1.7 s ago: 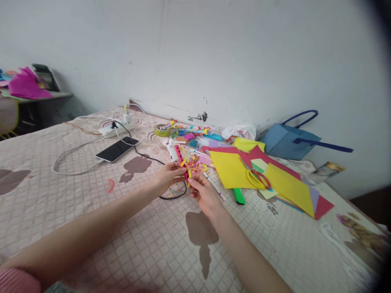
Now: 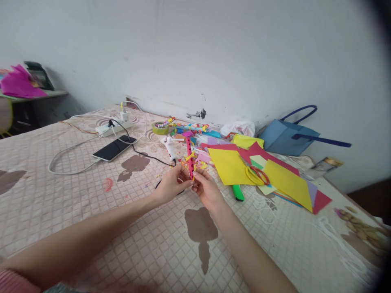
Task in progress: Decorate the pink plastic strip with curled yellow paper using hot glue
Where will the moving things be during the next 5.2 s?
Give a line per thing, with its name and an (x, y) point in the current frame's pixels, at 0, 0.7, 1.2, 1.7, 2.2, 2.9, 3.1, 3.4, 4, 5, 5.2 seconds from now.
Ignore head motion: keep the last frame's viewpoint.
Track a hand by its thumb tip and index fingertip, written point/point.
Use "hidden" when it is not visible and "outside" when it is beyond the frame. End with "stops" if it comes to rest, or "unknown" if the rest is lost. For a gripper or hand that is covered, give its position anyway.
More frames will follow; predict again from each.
pink plastic strip with yellow paper curl: (190, 160) (166, 166) (153, 166) (153, 167) (150, 166) (137, 147) (132, 144) (134, 145) (136, 147) stops
white hot glue gun: (169, 147) (169, 147) (169, 147) (169, 147) (169, 147) (167, 142) (170, 142) (173, 162) (171, 165) (171, 166) (173, 162)
left hand: (195, 181)/(189, 178) (170, 175)/(173, 175) (158, 175)/(160, 174) (158, 174)/(160, 173) (157, 172)/(157, 172) (146, 153)/(145, 154) (142, 151)/(142, 151) (143, 151)/(144, 151) (146, 154)/(147, 153) stops
right hand: (194, 173)/(195, 171) (173, 179)/(174, 175) (159, 178)/(161, 174) (156, 179)/(162, 173) (162, 174)/(163, 172) (165, 149)/(169, 152) (168, 151)/(171, 155) (171, 173)/(175, 180) (170, 176)/(175, 184) (171, 178)/(171, 181) (171, 172)/(172, 174)

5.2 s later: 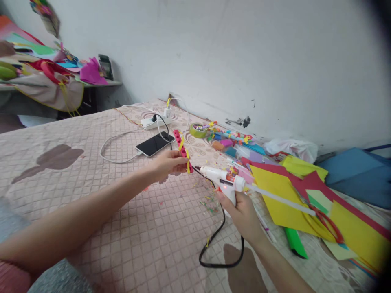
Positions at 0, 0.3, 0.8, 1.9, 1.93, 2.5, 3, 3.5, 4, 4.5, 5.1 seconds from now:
pink plastic strip with yellow paper curl: (183, 151) (181, 150) (182, 152) (194, 166) (194, 166) (191, 166) (192, 166) (192, 165) (191, 164) (188, 159) (188, 158)
white hot glue gun: (224, 181) (217, 164) (209, 157) stops
left hand: (190, 160)/(192, 160) (189, 160)/(189, 160) (190, 161)/(188, 161) (201, 180)/(200, 178) (201, 180)/(200, 178) (201, 177)/(200, 176) (200, 190)/(200, 175) (198, 191)/(200, 175) (197, 192)/(200, 176) (194, 186)/(196, 171) (195, 186)/(197, 171)
right hand: (219, 192)/(216, 193) (212, 174)/(212, 176) (206, 165)/(208, 166) (198, 175)/(201, 179) (198, 175)/(201, 179) (202, 172)/(203, 177) (201, 172)/(203, 177) (202, 173)/(203, 177) (197, 177)/(200, 181) (198, 176)/(199, 180) (196, 179)/(199, 179)

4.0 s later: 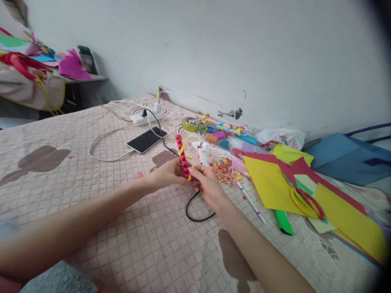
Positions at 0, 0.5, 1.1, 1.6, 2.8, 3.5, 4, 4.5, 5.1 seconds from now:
pink plastic strip with yellow paper curl: (183, 157) (180, 153) (180, 151) (178, 150) (170, 148) (165, 143) stops
white hot glue gun: (202, 151) (202, 151) (202, 151) (202, 151) (202, 151) (202, 151) (207, 147) (207, 166) (207, 166)
left hand: (191, 184)/(193, 169) (188, 179)/(190, 164) (188, 178)/(190, 164) (188, 174)/(190, 165) (183, 158)/(184, 157) (180, 152)/(180, 154) (176, 147)/(177, 150) stops
right hand: (190, 169)/(193, 173) (191, 169)/(192, 172) (189, 172)/(192, 172) (189, 171)/(192, 171) (192, 175)/(184, 161) (209, 159)/(210, 158) (202, 155)/(202, 157) (200, 176)/(202, 188) (200, 175)/(199, 182)

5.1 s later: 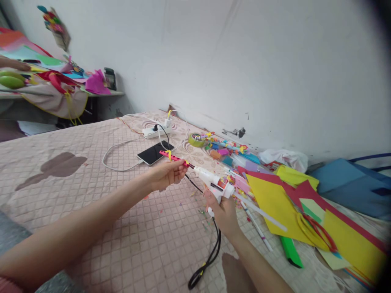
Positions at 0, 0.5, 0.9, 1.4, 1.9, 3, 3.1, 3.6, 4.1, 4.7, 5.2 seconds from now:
pink plastic strip with yellow paper curl: (173, 158) (173, 157) (170, 154) (170, 152) (170, 153) (175, 158) (175, 159) (183, 167) stops
white hot glue gun: (214, 184) (214, 185) (211, 186) (207, 187) (208, 188) (205, 171) stops
left hand: (183, 161)/(185, 164) (185, 162)/(185, 165) (186, 162)/(186, 163) (187, 163)/(187, 163) (187, 164)/(187, 164) (191, 168)/(189, 170) (191, 169)/(189, 170) (197, 184)/(195, 183) stops
right hand: (207, 192)/(205, 199) (206, 194)/(205, 199) (205, 194)/(204, 192) (204, 194)/(203, 193) (203, 194)/(203, 193) (203, 182)/(206, 177) (204, 183)/(207, 176) (203, 189)/(203, 194) (202, 187)/(203, 192) (205, 187)/(203, 193) (201, 189)/(202, 193)

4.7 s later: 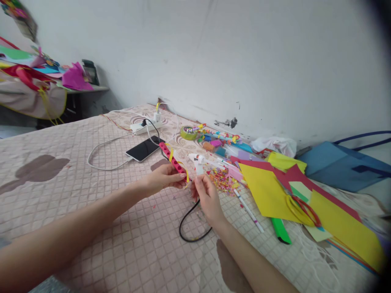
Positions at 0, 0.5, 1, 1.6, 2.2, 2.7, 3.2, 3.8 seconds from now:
pink plastic strip with yellow paper curl: (173, 161) (173, 160) (173, 159) (170, 158) (184, 175) (187, 206) (192, 222) (166, 149)
left hand: (187, 176)/(187, 177) (189, 178)/(187, 178) (189, 178)/(186, 177) (187, 174)/(184, 172) (191, 200)/(191, 200) (172, 254)/(180, 244) (172, 263)/(181, 250) (168, 165)/(171, 163)
right hand: (196, 179)/(194, 186) (192, 181)/(194, 186) (190, 181)/(191, 188) (198, 181)/(196, 190) (202, 177)/(201, 179) (198, 179)/(194, 180) (250, 187)/(248, 194) (299, 198)/(290, 204)

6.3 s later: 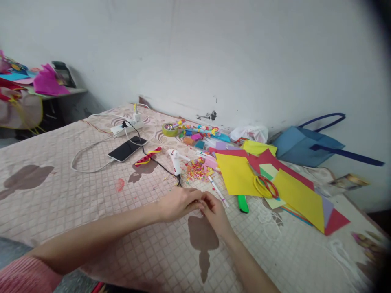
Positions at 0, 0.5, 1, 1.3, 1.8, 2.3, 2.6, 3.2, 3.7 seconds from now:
white hot glue gun: (175, 160) (175, 160) (179, 148) (176, 144) stops
white marker pen: (218, 191) (218, 191) (218, 191) (218, 191) (218, 191) (218, 191) (215, 187) (204, 153) (204, 153)
left hand: (204, 206)/(199, 207) (184, 201)/(174, 206) (183, 204)/(176, 208) (182, 198)/(175, 204) (188, 224)/(179, 224) (186, 210)/(179, 216) (186, 193)/(186, 195) (190, 199)/(192, 204) (191, 201)/(192, 206)
right hand: (198, 201)/(197, 204) (201, 186)/(200, 189) (176, 157)/(177, 157) (175, 150)/(176, 151) (191, 157)/(192, 163) (230, 179)/(227, 184) (217, 187)/(219, 188) (208, 153)/(209, 154) (243, 168)/(241, 172)

